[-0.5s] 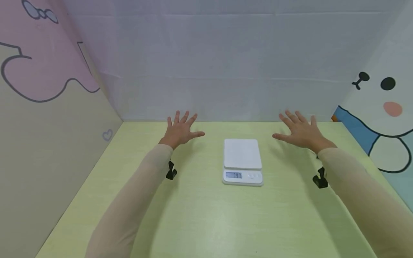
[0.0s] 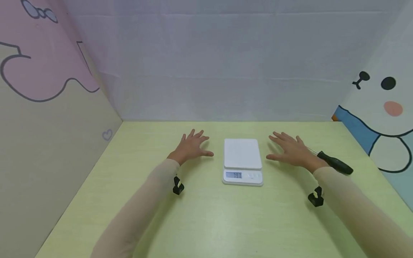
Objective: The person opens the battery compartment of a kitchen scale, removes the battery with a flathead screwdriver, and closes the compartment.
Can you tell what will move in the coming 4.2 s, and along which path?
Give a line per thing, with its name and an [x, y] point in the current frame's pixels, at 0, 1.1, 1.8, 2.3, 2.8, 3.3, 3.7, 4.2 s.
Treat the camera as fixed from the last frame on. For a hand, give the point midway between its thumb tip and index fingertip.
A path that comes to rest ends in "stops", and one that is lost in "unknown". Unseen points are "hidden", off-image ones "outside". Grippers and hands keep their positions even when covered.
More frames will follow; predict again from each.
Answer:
white kitchen scale: [243, 162] [243, 162] [243, 162] [244, 159] [245, 153] [246, 148] [247, 143] [246, 142]
left hand: [210, 146] [221, 160] [222, 162] [222, 159] [223, 154] [223, 150] [222, 145] [223, 143]
right hand: [267, 147] [260, 161] [261, 162] [263, 159] [265, 156] [266, 150] [267, 151] [265, 144]

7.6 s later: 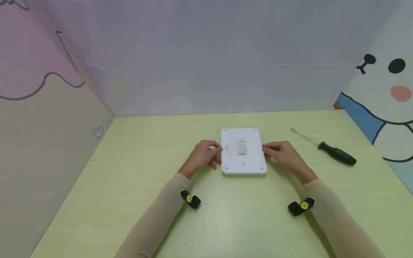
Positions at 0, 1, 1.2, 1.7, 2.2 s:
left hand: [221, 150] [225, 128] [225, 128] [222, 131] [217, 135]
right hand: [261, 148] [263, 173] [263, 173] [269, 171] [271, 164]

